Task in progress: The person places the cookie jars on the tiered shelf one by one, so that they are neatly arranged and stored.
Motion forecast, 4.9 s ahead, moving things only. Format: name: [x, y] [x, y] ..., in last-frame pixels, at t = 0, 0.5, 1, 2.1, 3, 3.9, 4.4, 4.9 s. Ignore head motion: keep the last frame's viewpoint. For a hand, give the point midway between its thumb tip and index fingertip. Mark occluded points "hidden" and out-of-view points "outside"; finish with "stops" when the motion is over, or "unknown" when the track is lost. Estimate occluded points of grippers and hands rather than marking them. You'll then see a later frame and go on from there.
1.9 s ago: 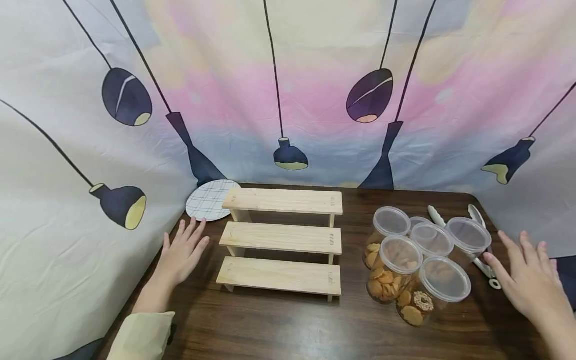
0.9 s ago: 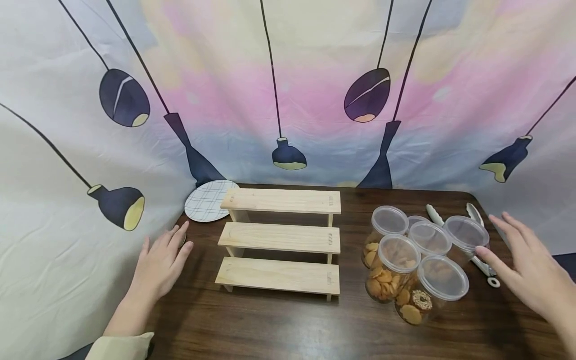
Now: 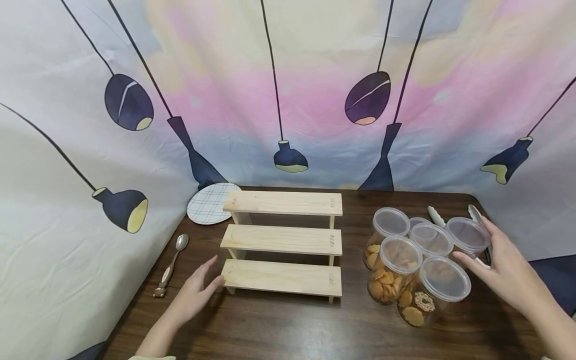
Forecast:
clear jar of small round crackers: [460, 246] [460, 246] [460, 245] [482, 245] [504, 234] [506, 208] [478, 196] [454, 192]
right hand: [465, 233] [465, 234] [464, 234] [496, 224] [525, 208] [532, 180] [497, 165] [473, 161]

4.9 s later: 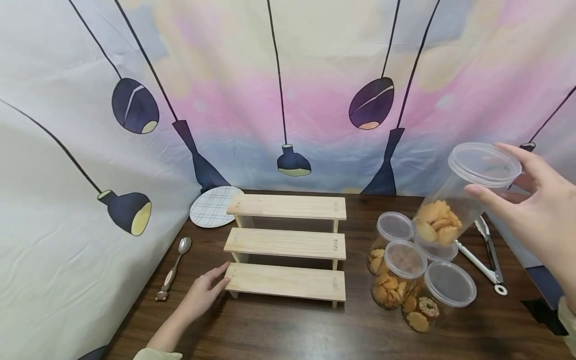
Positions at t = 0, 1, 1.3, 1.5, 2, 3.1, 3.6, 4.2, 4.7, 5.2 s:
clear jar of small round crackers: [460, 196] [396, 192] [384, 189] [378, 187] [351, 182] [284, 181] [260, 174] stops
right hand: [478, 165] [404, 160] [391, 153] [383, 152] [351, 149] [273, 151] [248, 145] [248, 144] [244, 145] [249, 145]

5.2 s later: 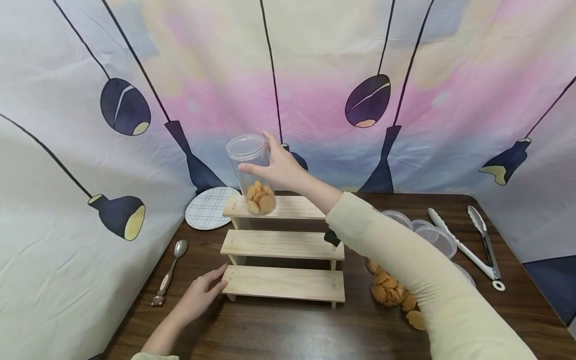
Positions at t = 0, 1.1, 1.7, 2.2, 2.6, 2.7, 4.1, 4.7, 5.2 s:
clear cookie jar with a sprinkled chocolate ring: [416, 313] [416, 313] [416, 313] [416, 313] [416, 313] [416, 313] [416, 313] [416, 313] [436, 296]
right hand: [244, 145] [278, 126] [331, 139] [377, 172] [416, 188] [426, 197] [457, 265] [445, 274] [442, 277]

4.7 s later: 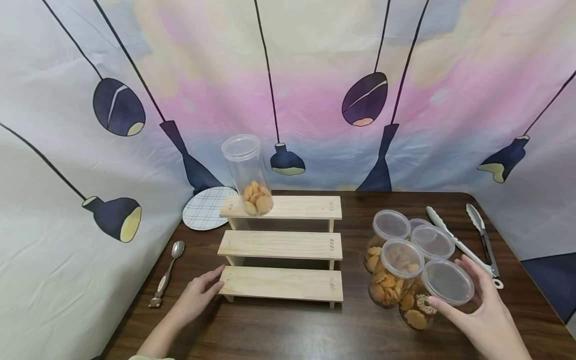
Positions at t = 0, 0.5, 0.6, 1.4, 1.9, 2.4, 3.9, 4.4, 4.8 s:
clear cookie jar with a sprinkled chocolate ring: [433, 296] [433, 297] [433, 296] [443, 295] [447, 301] [435, 302] [355, 256] [349, 210] [333, 195]
right hand: [442, 273] [439, 277] [438, 277] [445, 273] [451, 275] [442, 275] [357, 232] [347, 187] [330, 169]

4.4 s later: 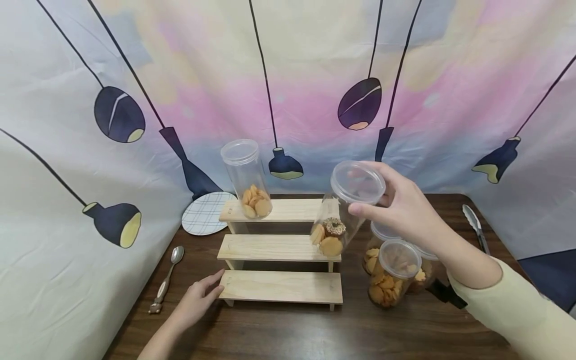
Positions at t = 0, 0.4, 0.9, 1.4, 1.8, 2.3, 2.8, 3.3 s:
clear cookie jar with a sprinkled chocolate ring: [345, 209] [329, 196] [318, 176] [313, 178] [309, 179] stops
right hand: [343, 188] [326, 171] [311, 149] [304, 150] [298, 152] [296, 152] [299, 146] [313, 129]

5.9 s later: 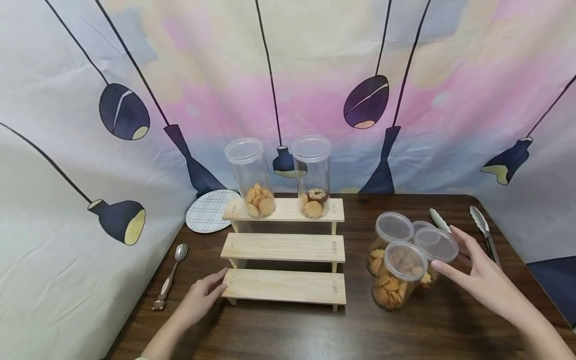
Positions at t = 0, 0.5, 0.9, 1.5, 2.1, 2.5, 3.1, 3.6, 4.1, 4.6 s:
clear jar of flower-shaped cookies: [431, 256] [431, 256] [431, 256] [436, 262] [448, 274] [450, 283] [448, 297] [428, 309] [396, 305] [365, 289]
right hand: [440, 242] [434, 242] [433, 243] [441, 244] [455, 251] [457, 261] [454, 276] [433, 284] [402, 285] [370, 269]

